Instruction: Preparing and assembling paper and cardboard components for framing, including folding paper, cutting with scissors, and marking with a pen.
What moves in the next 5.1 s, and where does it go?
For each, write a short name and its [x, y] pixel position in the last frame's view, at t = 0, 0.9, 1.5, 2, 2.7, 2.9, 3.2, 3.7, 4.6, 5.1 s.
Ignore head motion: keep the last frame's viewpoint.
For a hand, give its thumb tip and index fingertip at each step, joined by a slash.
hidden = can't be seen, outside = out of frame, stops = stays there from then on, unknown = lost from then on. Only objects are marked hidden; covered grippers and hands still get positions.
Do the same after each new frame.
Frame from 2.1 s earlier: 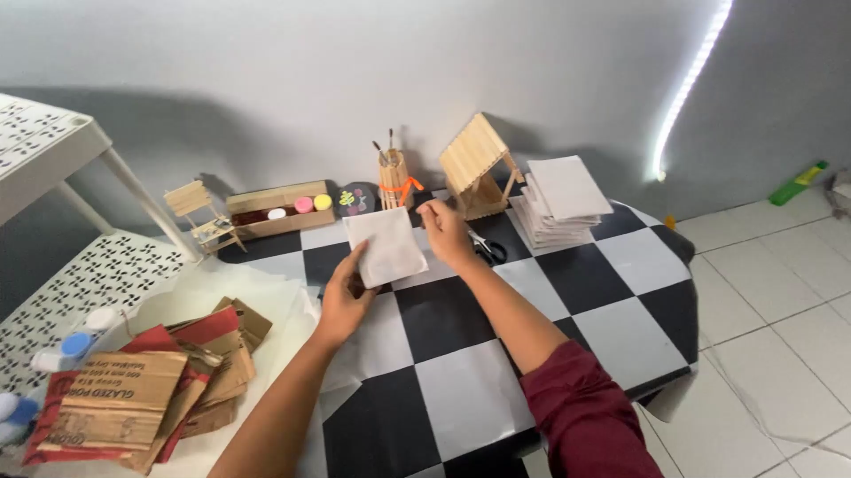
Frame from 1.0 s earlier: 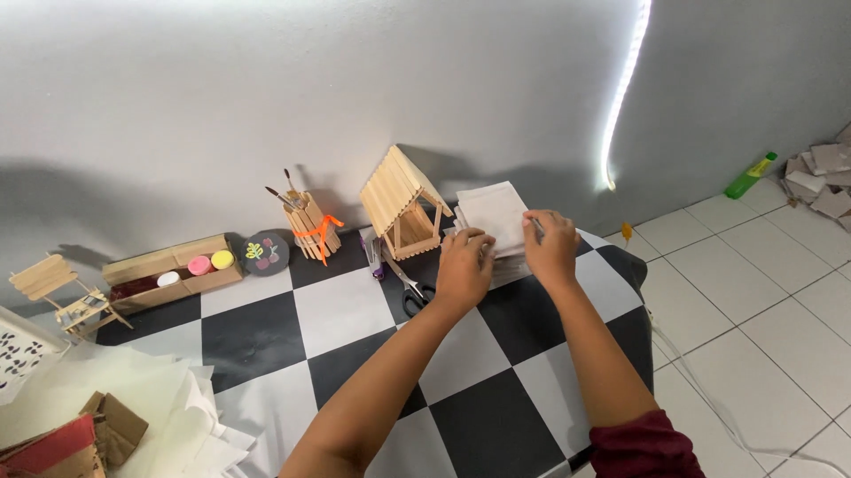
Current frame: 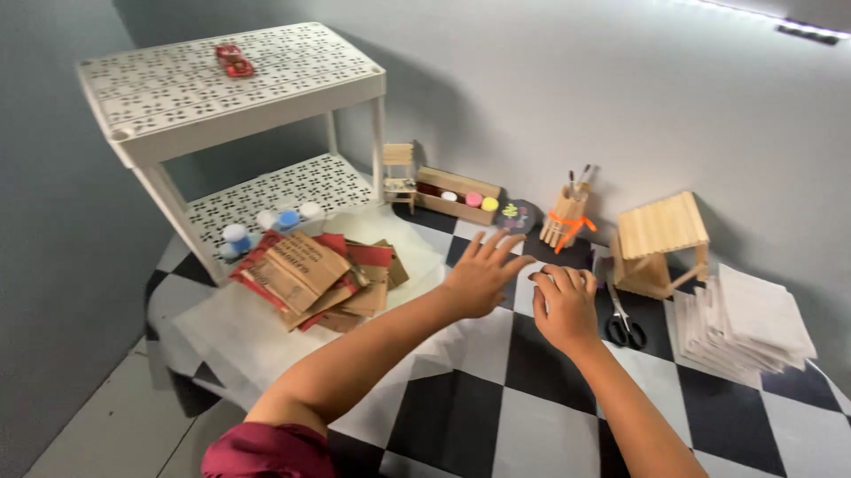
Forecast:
thin white paper sheet: hidden [351, 264] [418, 260] [450, 290] [455, 287] [455, 287] [455, 287] [455, 287] [455, 287] [490, 261]
cardboard piece with red DONESIA stripe: hidden hidden hidden hidden [327, 285] [335, 284] [364, 266] [476, 252] [456, 290] [488, 270]
left hand: [501, 299]/[530, 260] [364, 288]/[363, 268] [353, 290]/[356, 274] [351, 268]/[352, 249] [265, 337]/[267, 268] [286, 335]/[286, 262] [288, 325]/[297, 259] [321, 313]/[319, 255] [442, 276]/[427, 256] [467, 258]/[475, 233]
right hand: [540, 288]/[534, 280] [396, 250]/[397, 252] [494, 244]/[495, 242] [513, 270]/[513, 266] [344, 265]/[345, 260] [357, 253]/[353, 255] [399, 231]/[394, 230] [526, 250]/[517, 246] [503, 294]/[500, 287] [563, 257]/[542, 286]

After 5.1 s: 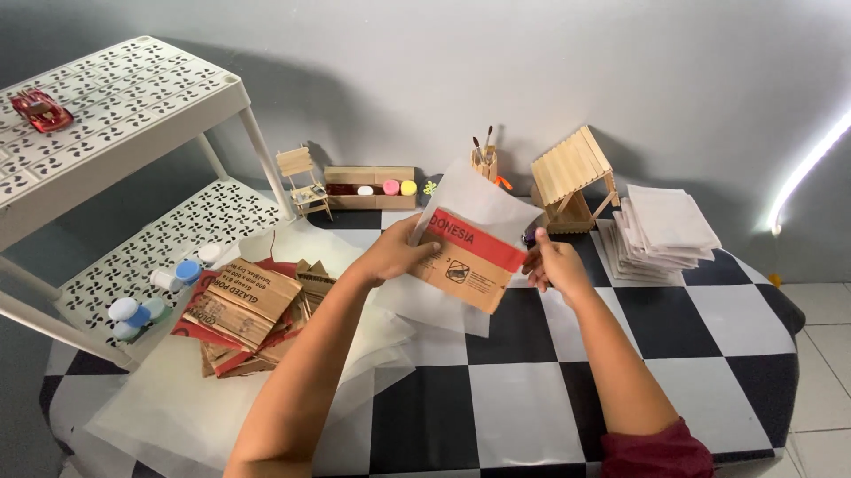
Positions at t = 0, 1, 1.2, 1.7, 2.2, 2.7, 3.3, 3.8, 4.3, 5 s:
cardboard piece with red DONESIA stripe: [465, 259] [453, 255] [451, 253] [456, 259] [455, 258] [464, 270] [464, 254] [456, 261] [459, 263] [447, 244]
left hand: [442, 251]/[446, 223] [433, 261]/[417, 222] [432, 258]/[414, 222] [438, 263]/[422, 226] [433, 263]/[423, 230] [447, 275]/[431, 237] [415, 238]/[411, 223] [443, 268]/[436, 244] [445, 270]/[442, 264] [428, 249]/[421, 226]
right hand: [539, 231]/[522, 262] [493, 259]/[495, 246] [503, 256]/[504, 254] [508, 261]/[504, 254] [505, 262]/[500, 241] [508, 247]/[515, 225] [484, 280]/[485, 272] [505, 250]/[515, 237] [482, 277]/[490, 251] [550, 264]/[556, 258]

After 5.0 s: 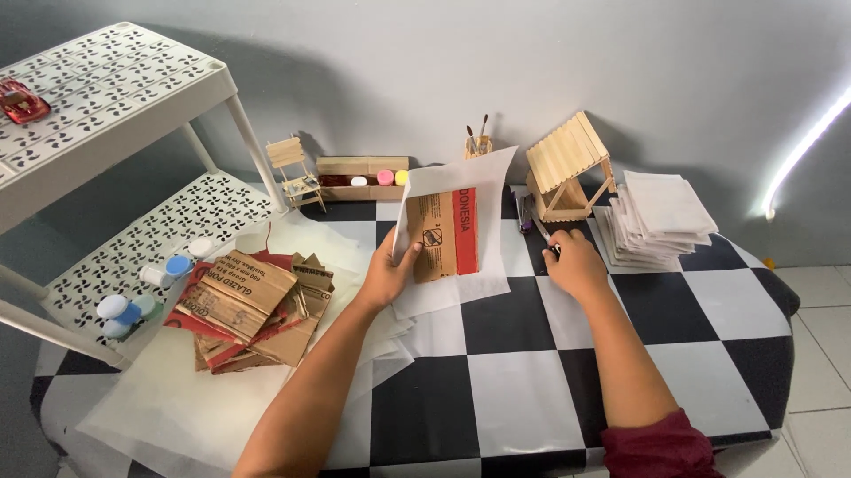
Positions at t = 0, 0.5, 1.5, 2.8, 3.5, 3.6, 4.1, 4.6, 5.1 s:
thin white paper sheet: [452, 232] [450, 232] [459, 240] [476, 265] [472, 274] [472, 273] [473, 273] [473, 274] [454, 232]
cardboard piece with red DONESIA stripe: [443, 235] [442, 233] [445, 239] [462, 261] [460, 269] [460, 269] [462, 268] [463, 269] [450, 231]
black-handled scissors: [552, 247] [565, 260] [544, 293] [575, 270] [572, 267] [571, 267] [579, 268] [576, 268] [533, 245]
left hand: [423, 241]/[416, 217] [419, 241]/[412, 220] [425, 238]/[422, 245] [442, 259]/[438, 267] [439, 266]/[437, 268] [438, 264]/[437, 267] [441, 265]/[438, 267] [444, 265]/[440, 270] [434, 238]/[430, 237]
right hand: [547, 253]/[553, 247] [572, 279]/[578, 260] [562, 321]/[534, 291] [590, 297]/[563, 270] [586, 291]/[567, 270] [585, 291]/[569, 271] [588, 291]/[573, 272] [585, 290]/[569, 271] [497, 262]/[506, 231]

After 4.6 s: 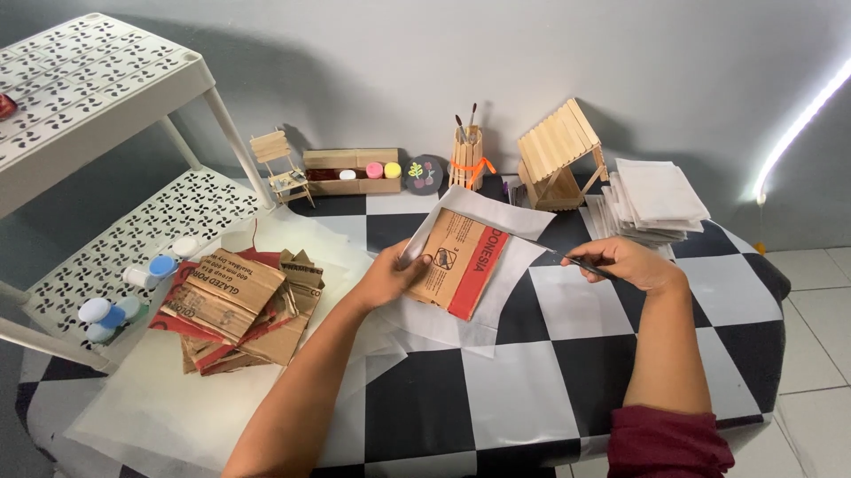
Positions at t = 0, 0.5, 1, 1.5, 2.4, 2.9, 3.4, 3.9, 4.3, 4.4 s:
thin white paper sheet: [468, 268] [448, 226] [451, 231] [355, 180] [381, 205] [370, 205] [442, 229] [460, 227] [471, 219] [466, 222]
cardboard piece with red DONESIA stripe: [457, 263] [444, 225] [454, 228] [356, 189] [372, 198] [356, 197] [445, 217] [458, 223] [471, 222] [466, 225]
black-handled scissors: [572, 260] [528, 238] [515, 237] [457, 295] [446, 292] [463, 289] [517, 246] [520, 243] [535, 238] [531, 237]
left hand: [438, 260]/[434, 264] [427, 232]/[423, 231] [456, 243]/[432, 233] [370, 221]/[351, 231] [386, 228]/[384, 239] [372, 223]/[363, 235] [445, 241]/[424, 238] [470, 253]/[442, 237] [417, 225]/[423, 207] [435, 237]/[430, 227]
right hand: [581, 281]/[565, 262] [492, 255]/[500, 223] [479, 249]/[499, 235] [452, 281]/[438, 300] [428, 295]/[434, 308] [453, 282]/[446, 290] [474, 249]/[485, 228] [475, 252]/[496, 234] [502, 242]/[517, 230] [502, 244]/[516, 233]

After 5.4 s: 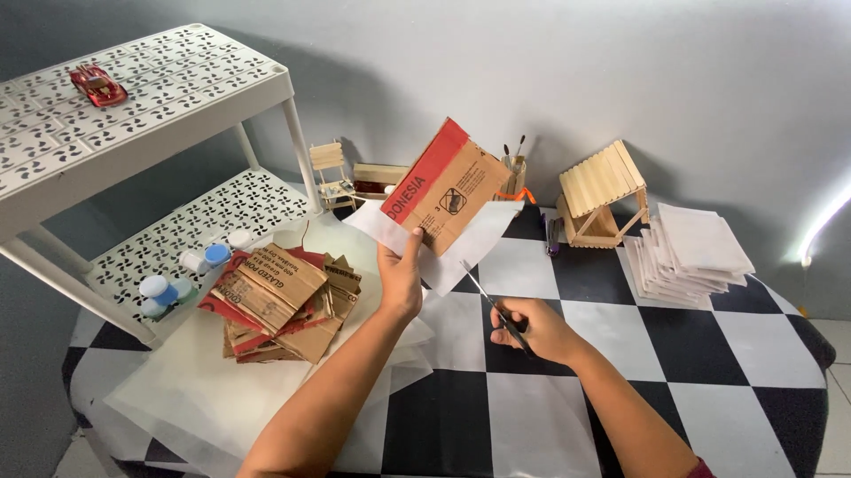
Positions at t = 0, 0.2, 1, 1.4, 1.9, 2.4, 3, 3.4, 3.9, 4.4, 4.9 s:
thin white paper sheet: [439, 232] [442, 237] [445, 239] [446, 241] [436, 242] [447, 245] [484, 271] [493, 279] [478, 287] [468, 290] [469, 289]
cardboard piece with red DONESIA stripe: [447, 186] [455, 192] [460, 195] [459, 196] [449, 196] [460, 207] [493, 239] [491, 268] [473, 282] [464, 287] [464, 287]
black-handled scissors: [497, 309] [495, 313] [491, 311] [491, 312] [506, 301] [545, 278] [552, 272] [551, 270] stops
left hand: [427, 223]/[411, 213] [432, 227]/[417, 217] [436, 230]/[422, 220] [438, 229]/[425, 218] [428, 228]/[414, 218] [432, 233]/[419, 219] [458, 248]/[452, 235] [458, 263]/[453, 251] [443, 279]/[430, 254] [442, 288]/[428, 257] [437, 242]/[438, 264]
right hand: [485, 335]/[499, 335] [482, 345]/[496, 338] [480, 341]/[494, 337] [484, 342]/[497, 339] [504, 331]/[514, 307] [551, 295]/[551, 270] [548, 274]/[551, 273] [560, 255]/[542, 251] [527, 293]/[537, 259] [518, 284]/[509, 267] [508, 311]/[500, 289]

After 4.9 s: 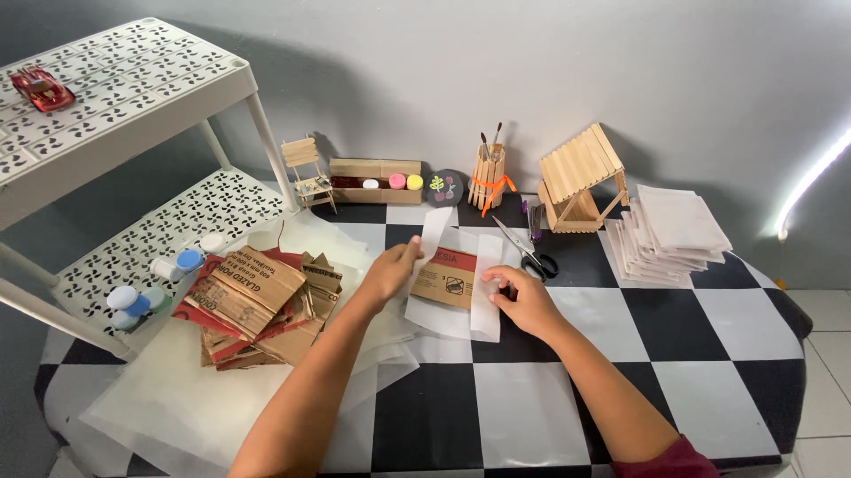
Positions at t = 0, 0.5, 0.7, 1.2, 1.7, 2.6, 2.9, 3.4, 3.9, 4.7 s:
thin white paper sheet: [453, 280] [463, 279] [463, 279] [466, 274] [466, 277] [465, 275] [466, 275] [465, 272] [464, 268] [464, 266]
left hand: [419, 235]/[422, 257] [427, 281]/[430, 261] [426, 281]/[429, 259] [433, 281]/[437, 260] [435, 288]/[431, 276] [432, 297]/[437, 299] [432, 301]/[435, 304] [439, 308]/[433, 306] [438, 304]/[447, 297] [435, 297]/[443, 291]
right hand: [494, 300]/[485, 278] [499, 296]/[489, 281] [499, 292]/[488, 283] [502, 288]/[488, 285] [502, 290]/[490, 283] [500, 317]/[499, 311] [497, 331]/[501, 320] [497, 315]/[493, 314] [485, 330]/[493, 312] [497, 302]/[499, 304]

